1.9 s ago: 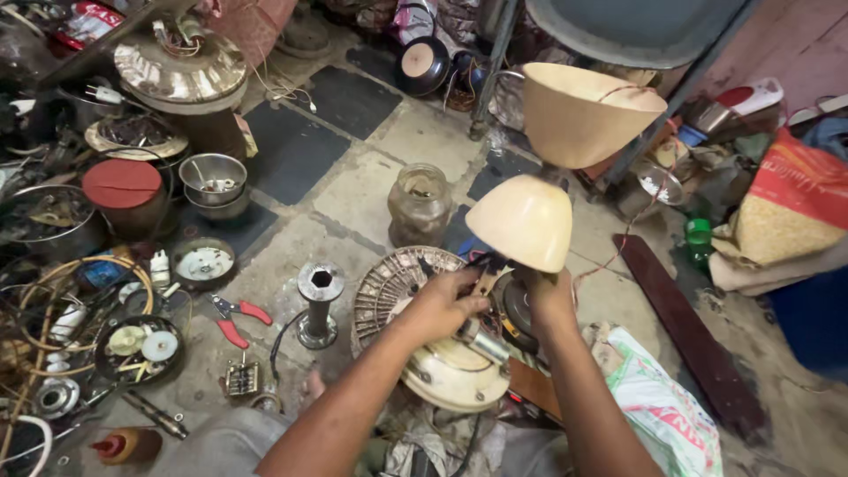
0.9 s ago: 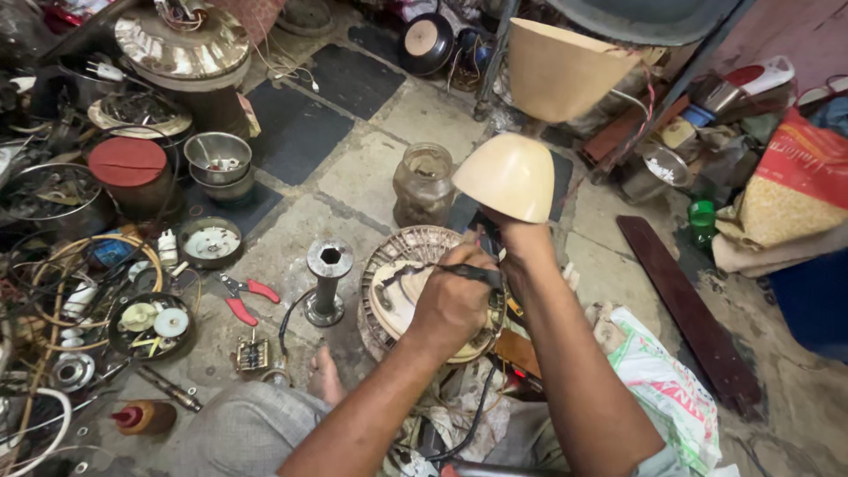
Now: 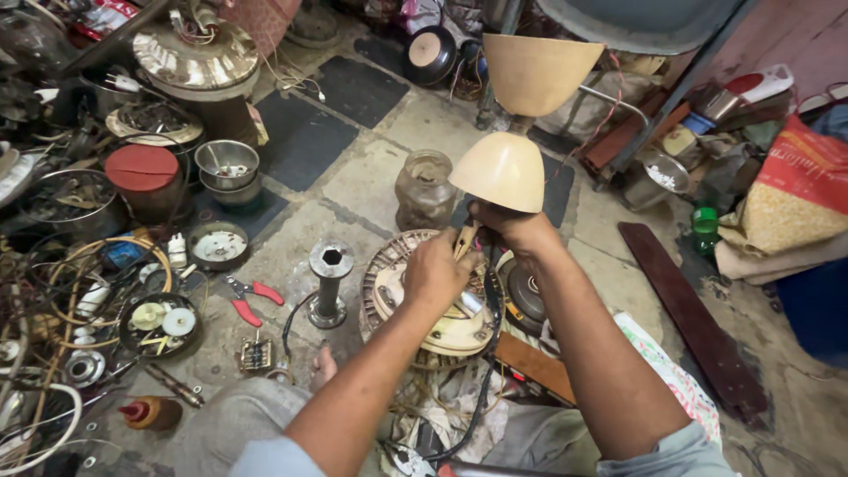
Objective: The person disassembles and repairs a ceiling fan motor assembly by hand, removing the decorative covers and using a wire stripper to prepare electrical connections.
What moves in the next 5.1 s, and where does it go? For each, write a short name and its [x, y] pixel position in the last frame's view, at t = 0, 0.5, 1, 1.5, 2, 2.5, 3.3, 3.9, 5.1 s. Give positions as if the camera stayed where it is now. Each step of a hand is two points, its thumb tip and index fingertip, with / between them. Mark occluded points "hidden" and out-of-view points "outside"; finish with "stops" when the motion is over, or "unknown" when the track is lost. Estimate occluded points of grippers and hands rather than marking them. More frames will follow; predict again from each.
cream ceiling fan motor with downrod and canopies: [497, 189] [495, 188] [479, 198] [502, 183] [508, 195] stops
strip of black electrical tape: hidden hidden hidden hidden hidden hidden hidden [453, 255] [493, 276]
left hand: [477, 249]/[461, 238] [474, 245]/[467, 236] [475, 249]/[484, 251] [492, 238]/[490, 237] [476, 223]/[481, 221] [467, 222]/[463, 222] [478, 256]/[476, 257] [487, 273]/[485, 272] [497, 284]/[494, 281]
right hand: [473, 208]/[479, 211] [488, 221]/[488, 217] [462, 182]/[454, 181] [519, 215]/[509, 208] [498, 204]/[497, 193] [495, 201]/[495, 192] [499, 197]/[492, 197] [492, 198]/[491, 181] [490, 188]/[490, 177]

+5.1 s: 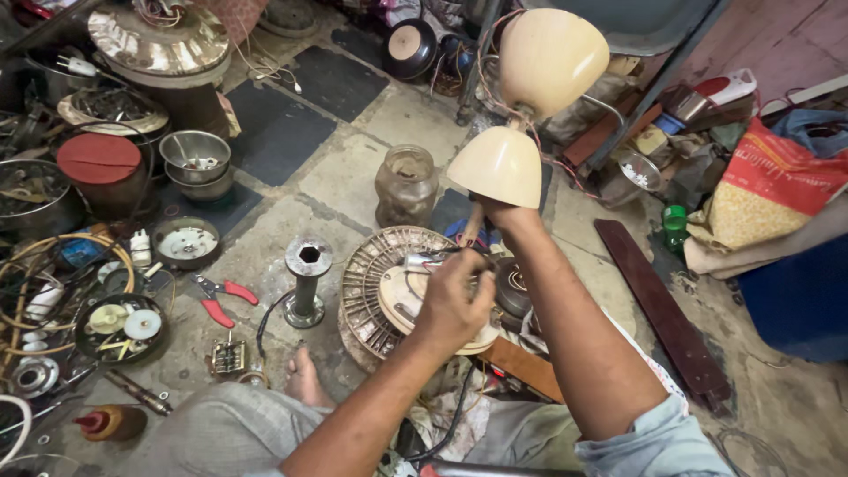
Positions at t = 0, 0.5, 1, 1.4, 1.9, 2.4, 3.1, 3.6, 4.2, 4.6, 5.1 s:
cream ceiling fan motor with downrod and canopies: [494, 183] [489, 228] [477, 216] [480, 210] [470, 239] [403, 288] [435, 267] [439, 259] [439, 279] [436, 284] [427, 273]
strip of black electrical tape: [482, 265] [415, 240] [429, 321] [235, 430] hidden hidden hidden hidden hidden hidden hidden
left hand: [486, 274]/[482, 270] [413, 241]/[409, 242] [442, 345]/[436, 347] [171, 305]/[160, 304] [146, 385]/[139, 351] [326, 297]/[320, 255] [321, 316]/[320, 315] [311, 292]/[321, 281] [324, 287]/[328, 279] [327, 286]/[332, 277] [308, 288]/[293, 284]
right hand: [477, 178]/[477, 167] [483, 200]/[479, 183] [479, 199]/[486, 186] [464, 192]/[464, 179] [477, 277]/[495, 259] [438, 284]/[469, 236] [424, 285]/[472, 221] [429, 271]/[482, 221] [474, 295]/[481, 270] [508, 258]/[461, 253] [487, 254]/[452, 243]

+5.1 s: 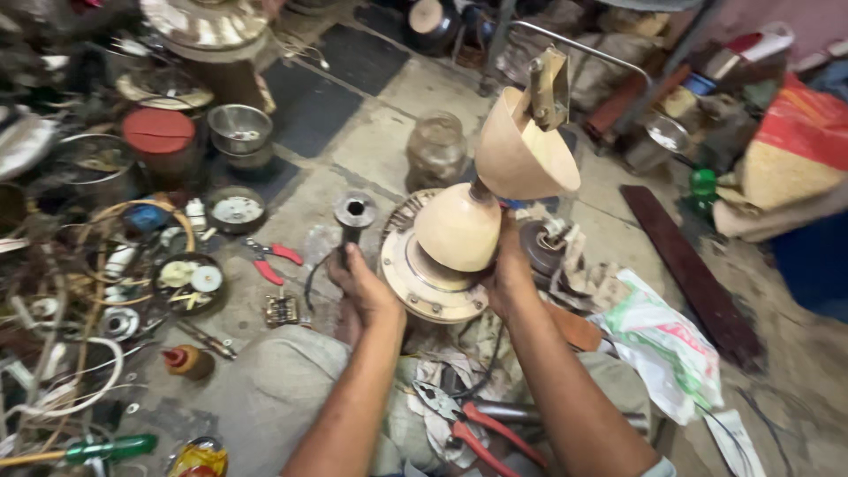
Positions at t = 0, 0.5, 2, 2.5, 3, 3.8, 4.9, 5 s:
cream ceiling fan motor with downrod and canopies: [457, 231] [443, 246] [474, 211] [464, 216] [449, 223] [457, 224] [466, 198] [470, 188]
left hand: [348, 248]/[332, 247] [390, 254]/[386, 232] [405, 197]/[403, 190] [279, 283]/[276, 278] [323, 265]/[321, 233] [449, 269]/[408, 199] [453, 233]/[428, 182] [453, 227]/[429, 176]
right hand: [514, 208]/[480, 203] [476, 223]/[466, 207] [522, 233]/[523, 217] [468, 198]/[489, 176] [448, 217]/[474, 193] [469, 217]/[489, 195] [486, 205]/[502, 177] [484, 206]/[502, 172]

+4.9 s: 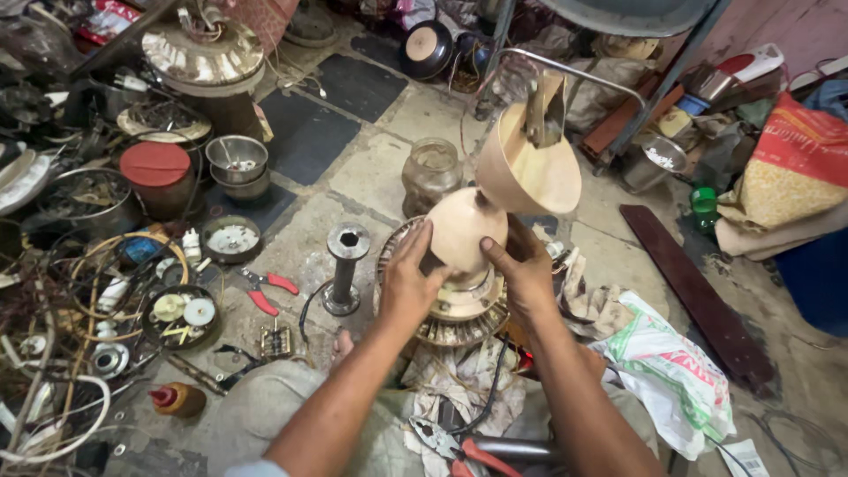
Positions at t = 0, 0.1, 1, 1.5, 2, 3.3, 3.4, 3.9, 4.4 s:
cream ceiling fan motor with downrod and canopies: [465, 233] [469, 223] [466, 237] [472, 237] [471, 235] [468, 241] [474, 238] [487, 236] [484, 232]
left hand: [453, 268]/[426, 219] [453, 262]/[428, 213] [477, 282]/[434, 232] [491, 259]/[475, 222] [484, 258]/[479, 225] [491, 253]/[488, 218] [490, 254]/[487, 219] [497, 282]/[491, 242] [207, 331]/[208, 313]
right hand: [485, 241]/[501, 211] [483, 242]/[500, 206] [460, 213]/[497, 195] [457, 224]/[488, 198] [481, 206]/[500, 192] [462, 226]/[493, 203] [462, 225]/[492, 202] [509, 211]/[510, 211] [523, 302]/[523, 286]

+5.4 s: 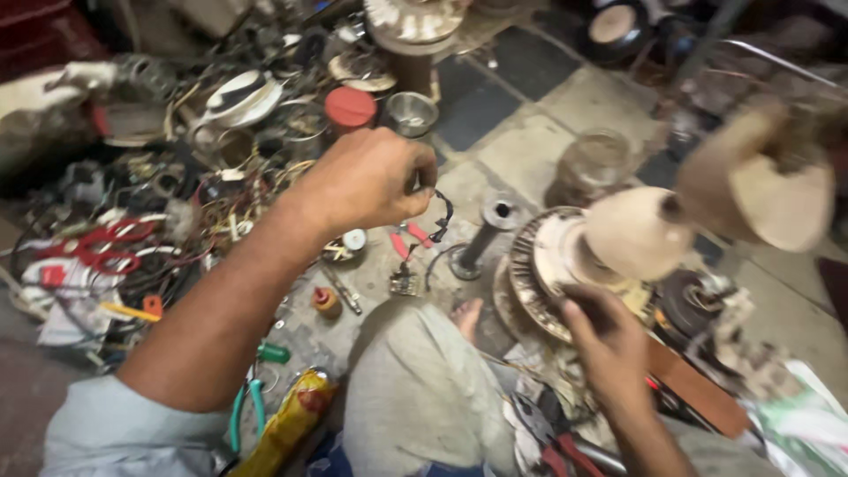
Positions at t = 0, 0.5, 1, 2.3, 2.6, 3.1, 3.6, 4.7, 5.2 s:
cream ceiling fan motor with downrod and canopies: [629, 236] [712, 271] [712, 271] [628, 241] [613, 247] [631, 247] [626, 230] [628, 224] [632, 253]
strip of black electrical tape: [444, 212] [670, 234] [572, 220] [667, 305] hidden hidden hidden hidden hidden
left hand: [422, 197]/[424, 184] [652, 160]/[638, 140] [547, 140]/[535, 129] [603, 283]/[599, 242] [613, 270]/[634, 246] [636, 234]/[649, 219] [635, 241]/[635, 240] [613, 250]/[607, 261] [641, 264]/[653, 249]
right hand: [568, 308]/[569, 292] [580, 321]/[585, 249] [588, 294]/[577, 292] [738, 358]/[739, 333] [649, 286]/[655, 265] [637, 283]/[648, 250] [661, 269]/[661, 264] [662, 276]/[654, 256] [688, 355]/[686, 324]

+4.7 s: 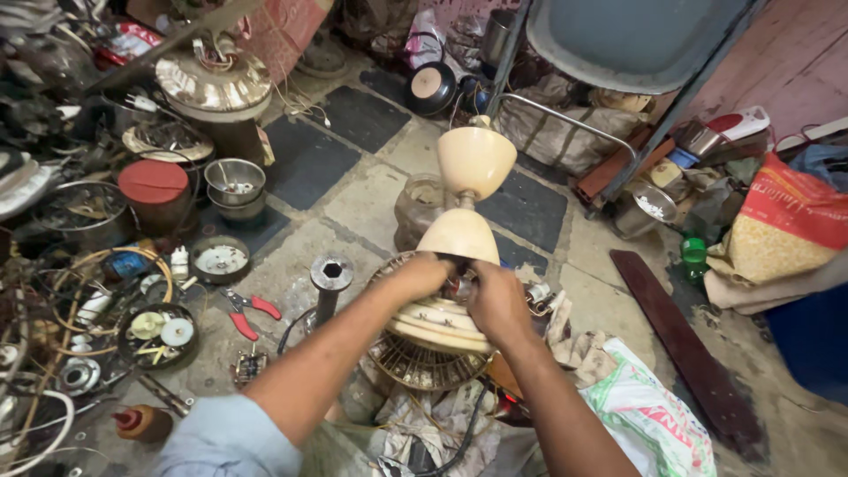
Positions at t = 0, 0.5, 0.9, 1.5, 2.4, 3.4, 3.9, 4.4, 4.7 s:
cream ceiling fan motor with downrod and canopies: [457, 242] [469, 267] [455, 268] [446, 254] [464, 247] [462, 263] [457, 247] [467, 241] [466, 221]
left hand: [448, 269]/[447, 279] [468, 277]/[475, 262] [452, 288]/[463, 267] [454, 276]/[467, 257] [462, 283]/[467, 258] [470, 294]/[484, 278] [478, 283]/[486, 259] [469, 297]/[464, 280] [471, 271]/[457, 272]
right hand: [479, 286]/[471, 269] [513, 349]/[506, 323] [525, 281]/[518, 270] [502, 271]/[505, 255] [446, 250]/[499, 236] [496, 190]/[476, 194] [426, 261]/[506, 228] [465, 269]/[504, 209] [519, 226]/[528, 209]

